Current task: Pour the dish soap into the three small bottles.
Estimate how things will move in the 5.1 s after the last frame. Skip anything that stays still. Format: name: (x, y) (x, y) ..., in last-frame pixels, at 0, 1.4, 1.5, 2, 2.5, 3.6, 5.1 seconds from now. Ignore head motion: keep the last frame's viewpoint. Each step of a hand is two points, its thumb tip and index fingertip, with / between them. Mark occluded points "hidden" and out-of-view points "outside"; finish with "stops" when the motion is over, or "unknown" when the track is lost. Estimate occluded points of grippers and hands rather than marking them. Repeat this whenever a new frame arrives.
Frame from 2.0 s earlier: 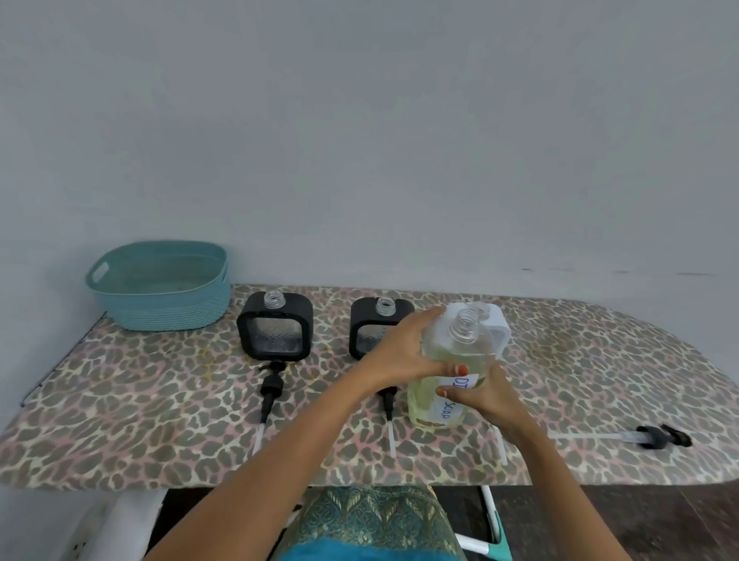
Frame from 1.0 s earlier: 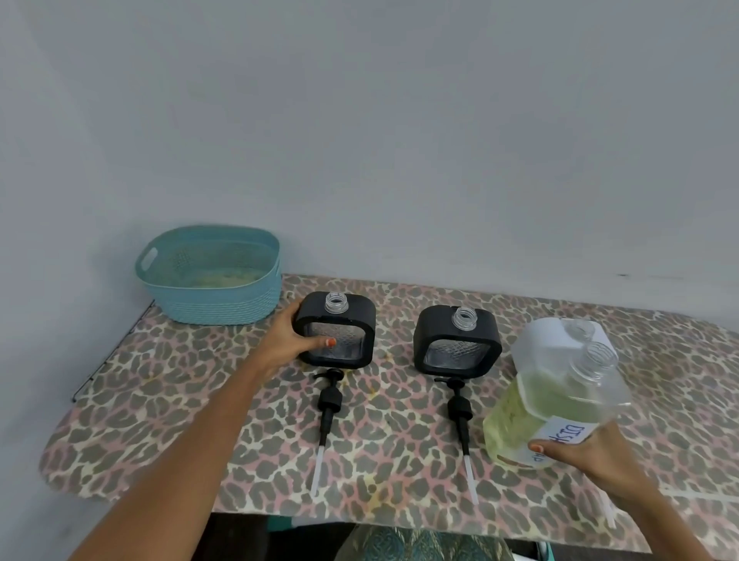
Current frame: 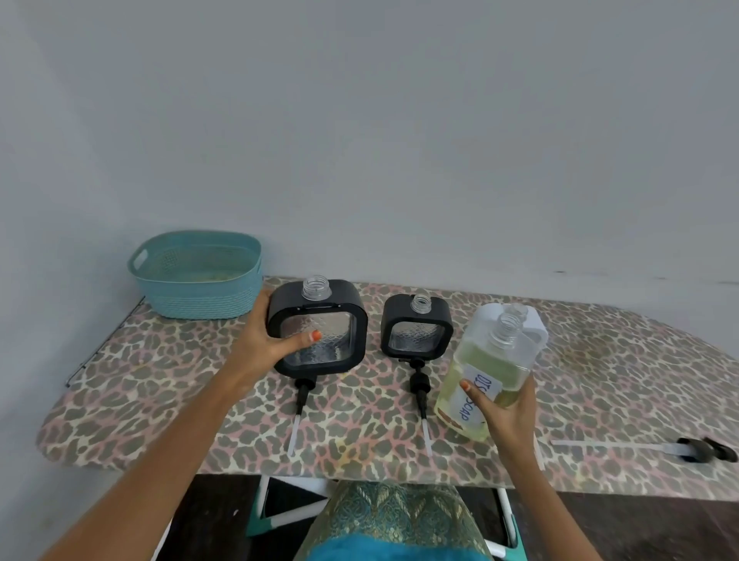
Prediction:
clear dish soap bottle: (490, 377) (447, 349) (445, 350) (449, 347) (452, 342) (456, 335) (464, 330)
black square dispenser bottle: (318, 329) (347, 403) (347, 404) (352, 404) (358, 399) stops
left hand: (317, 334)/(300, 295) (354, 396)/(357, 347) (354, 396)/(359, 348) (364, 394)/(364, 352) (364, 390)/(363, 348) (365, 392)/(361, 348) (368, 396)/(363, 350)
right hand: (460, 386)/(494, 353) (438, 366)/(458, 314) (439, 365)/(456, 313) (441, 360)/(456, 310) (445, 355)/(457, 306) (449, 353)/(456, 298) (456, 350)/(464, 295)

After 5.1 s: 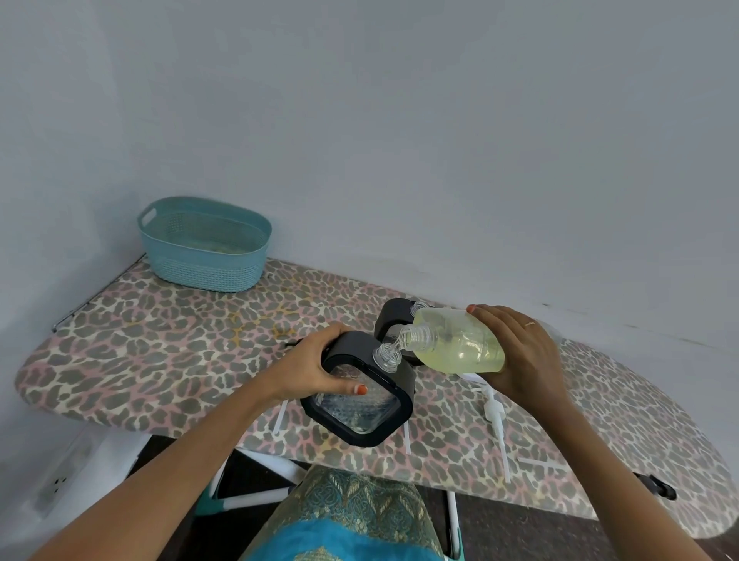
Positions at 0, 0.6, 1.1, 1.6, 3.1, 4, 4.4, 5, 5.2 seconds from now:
clear dish soap bottle: (464, 340) (469, 339) (474, 338) (477, 336) (484, 337) (489, 335) stops
black square dispenser bottle: (359, 389) (361, 388) (364, 389) (363, 390) (372, 394) (375, 394) stops
left hand: (368, 386)/(366, 343) (372, 387)/(368, 343) (375, 386)/(369, 343) (375, 388)/(369, 345) (383, 390)/(375, 346) (387, 392)/(377, 348) stops
right hand: (454, 357)/(469, 308) (457, 350)/(473, 306) (463, 351)/(477, 304) (472, 345)/(481, 302) (474, 349)/(488, 301) (481, 348)/(490, 300) (482, 348)/(492, 299) (486, 344)/(493, 298) (487, 344)/(494, 298)

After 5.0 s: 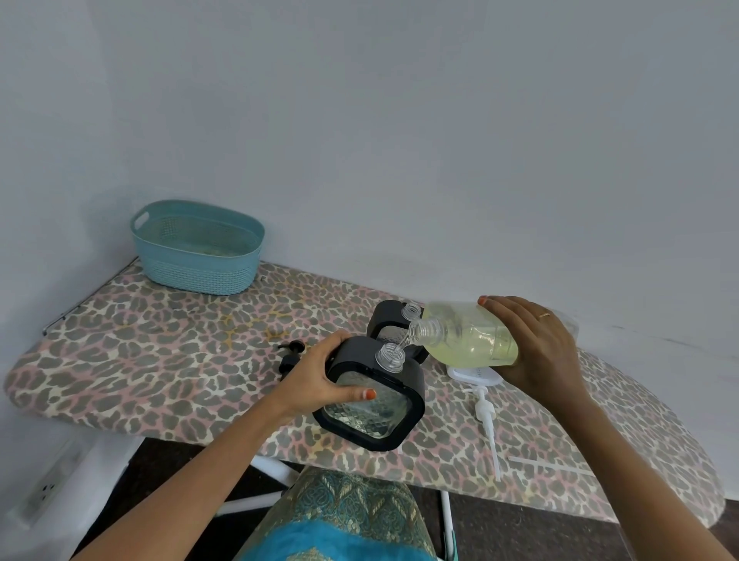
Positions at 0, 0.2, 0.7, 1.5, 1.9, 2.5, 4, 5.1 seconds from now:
clear dish soap bottle: (479, 334) (480, 334) (478, 333) (479, 335) (470, 345) (463, 350) (472, 383) (473, 386)
black square dispenser bottle: (369, 393) (370, 392) (369, 392) (372, 395) (374, 398) (374, 396) (310, 289) (310, 301)
left hand: (379, 390)/(371, 348) (380, 389)/(370, 347) (379, 389)/(370, 347) (381, 390)/(373, 349) (385, 393)/(376, 350) (384, 393)/(377, 351) (310, 291)/(301, 262) (312, 305)/(294, 265)
right hand: (475, 344)/(481, 299) (475, 343)/(481, 298) (474, 343)/(479, 298) (473, 350)/(480, 300) (458, 360)/(472, 309) (457, 363)/(472, 319) (447, 383)/(485, 364) (448, 385)/(482, 370)

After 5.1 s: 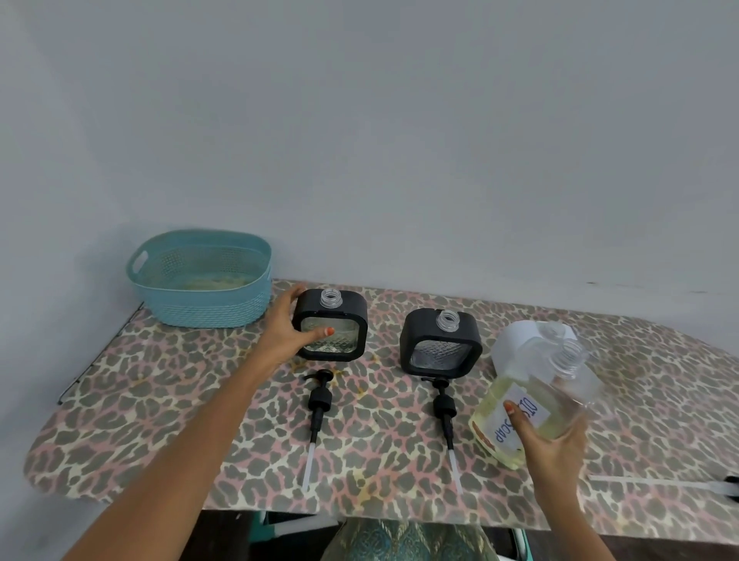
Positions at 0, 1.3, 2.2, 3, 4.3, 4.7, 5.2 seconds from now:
clear dish soap bottle: (536, 404) (531, 403) (544, 409) (534, 397) (536, 395) (536, 389) (543, 385)
black square dispenser bottle: (440, 344) (451, 324) (417, 412) (420, 458) (420, 466) (421, 472) (421, 463)
left hand: (333, 328)/(306, 285) (448, 330)/(424, 299) (415, 405)/(396, 356) (425, 441)/(420, 392) (423, 447)/(421, 399) (435, 458)/(426, 399) (425, 446)/(422, 396)
right hand: (505, 406)/(544, 382) (498, 402)/(543, 383) (520, 409)/(557, 371) (528, 424)/(543, 356) (526, 409)/(530, 350) (530, 406)/(531, 347) (537, 402)/(536, 342)

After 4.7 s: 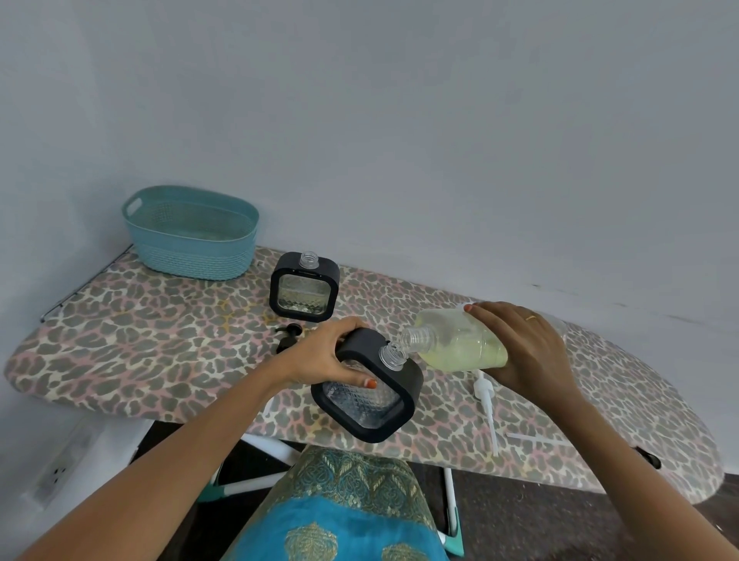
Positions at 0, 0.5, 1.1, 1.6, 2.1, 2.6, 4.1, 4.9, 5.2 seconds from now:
clear dish soap bottle: (466, 339) (472, 337) (474, 335) (478, 331) (479, 332) (481, 330) (492, 324) stops
right hand: (460, 351)/(468, 306) (466, 349)/(472, 303) (467, 349)/(472, 302) (467, 347)/(474, 298) (474, 347)/(476, 297) (476, 351)/(478, 295) (478, 336)/(484, 292) (482, 335)/(485, 291) (485, 335)/(486, 290)

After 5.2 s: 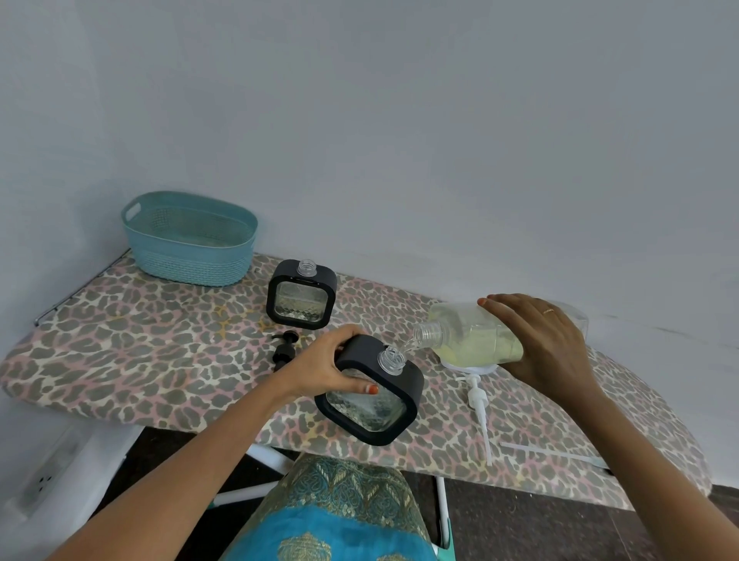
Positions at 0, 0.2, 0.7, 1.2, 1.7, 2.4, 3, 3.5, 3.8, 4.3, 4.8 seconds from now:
clear dish soap bottle: (490, 333) (491, 333) (493, 332) (494, 333) (495, 333) (493, 333) (491, 336) (480, 345) (469, 349) (471, 348) (466, 385)
black square dispenser bottle: (369, 390) (371, 391) (372, 390) (373, 389) (376, 387) (378, 389) (380, 389) (380, 391) (379, 391) (382, 357) (399, 317)
left hand: (379, 388)/(376, 346) (379, 387)/(376, 345) (384, 386)/(378, 345) (377, 384)/(377, 347) (389, 382)/(381, 344) (391, 384)/(380, 345) (394, 384)/(381, 346) (395, 387)/(382, 348) (394, 387)/(384, 348) (384, 353)/(381, 318) (402, 313)/(393, 282)
right hand: (480, 344)/(481, 300) (479, 345)/(482, 301) (489, 345)/(484, 299) (491, 344)/(488, 299) (495, 349)/(488, 299) (489, 342)/(485, 299) (482, 348)/(484, 302) (469, 356)/(476, 312) (463, 358)/(472, 318) (444, 358)/(487, 323) (444, 381)/(480, 358)

